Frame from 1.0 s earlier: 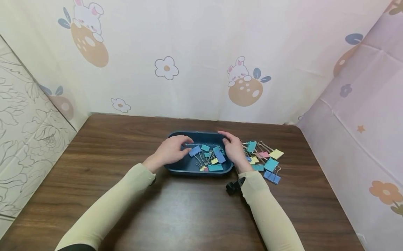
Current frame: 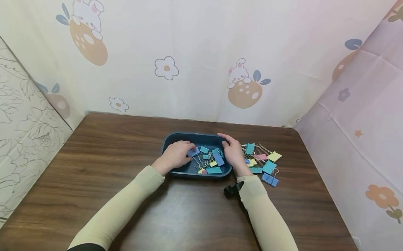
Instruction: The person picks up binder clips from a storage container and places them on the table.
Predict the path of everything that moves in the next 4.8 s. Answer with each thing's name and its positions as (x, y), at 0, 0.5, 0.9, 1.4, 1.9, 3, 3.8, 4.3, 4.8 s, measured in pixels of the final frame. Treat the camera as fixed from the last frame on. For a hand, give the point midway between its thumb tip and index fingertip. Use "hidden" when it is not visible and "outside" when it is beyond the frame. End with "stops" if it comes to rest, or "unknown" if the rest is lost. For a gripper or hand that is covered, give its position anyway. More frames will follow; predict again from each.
large blue binder clip: (193, 152) (193, 150) (181, 141) (152, 133) (151, 141) hidden (150, 144) stops
left hand: (200, 156) (198, 154) (185, 146) (155, 139) (154, 145) (183, 146) (213, 170) (212, 172) (207, 169)

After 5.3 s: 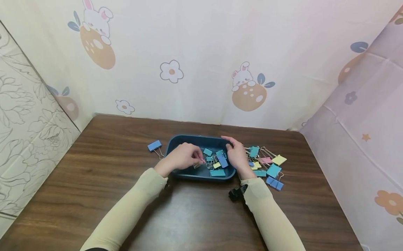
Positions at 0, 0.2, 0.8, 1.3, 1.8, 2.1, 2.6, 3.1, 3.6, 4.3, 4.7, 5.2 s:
small pink binder clip: (201, 161) (198, 152) (159, 146) (154, 159) (154, 156) stops
small yellow binder clip: (205, 168) (205, 168) (205, 168) (205, 168) (205, 168) (205, 168) (199, 164) (198, 163) (195, 159) (172, 150) (151, 155) (148, 157)
left hand: (208, 163) (204, 156) (166, 147) (158, 158) (167, 147) (187, 154) (205, 164) (204, 164) (202, 160) (175, 151) (155, 154) (152, 158)

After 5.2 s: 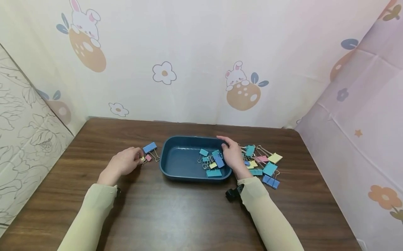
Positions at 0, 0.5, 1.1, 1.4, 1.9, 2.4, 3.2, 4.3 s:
large teal binder clip: (213, 173) (213, 173) (213, 173) (213, 173) (217, 172) (217, 170) (212, 172) (200, 157)
left hand: (148, 160) (153, 154) (191, 161) (209, 171) (218, 174) (220, 173) (215, 174) (201, 158)

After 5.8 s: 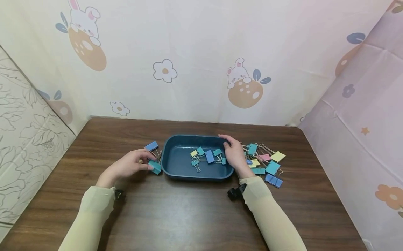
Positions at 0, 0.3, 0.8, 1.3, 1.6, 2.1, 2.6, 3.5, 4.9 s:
small teal binder clip: (195, 162) (195, 162) (195, 162) (195, 162) (195, 162) (194, 163) (189, 161) hidden (152, 154)
left hand: (159, 165) (158, 166) (163, 155) (185, 156) (200, 165) (203, 166) (198, 165) (194, 160) (158, 154)

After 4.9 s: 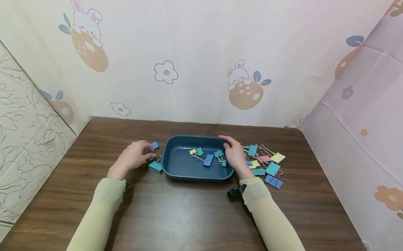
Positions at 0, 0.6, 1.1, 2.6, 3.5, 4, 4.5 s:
large blue binder clip: (208, 160) (208, 160) (208, 160) (206, 163) (185, 147) (160, 146) (153, 149)
left hand: (158, 154) (162, 151) (180, 150) (216, 166) (199, 150) (170, 147) (161, 150)

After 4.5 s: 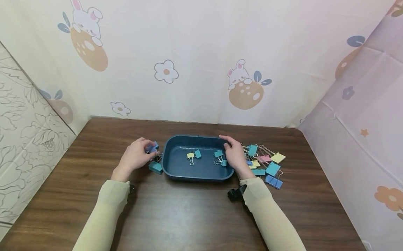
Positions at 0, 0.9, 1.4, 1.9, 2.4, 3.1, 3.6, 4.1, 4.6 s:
small yellow binder clip: (191, 155) (191, 155) (191, 155) (190, 155) (188, 157) (184, 152) (150, 149) (142, 161) (143, 168)
left hand: (161, 150) (178, 145) (193, 155) (197, 159) (196, 159) (189, 155) (156, 151) (146, 162) (148, 159)

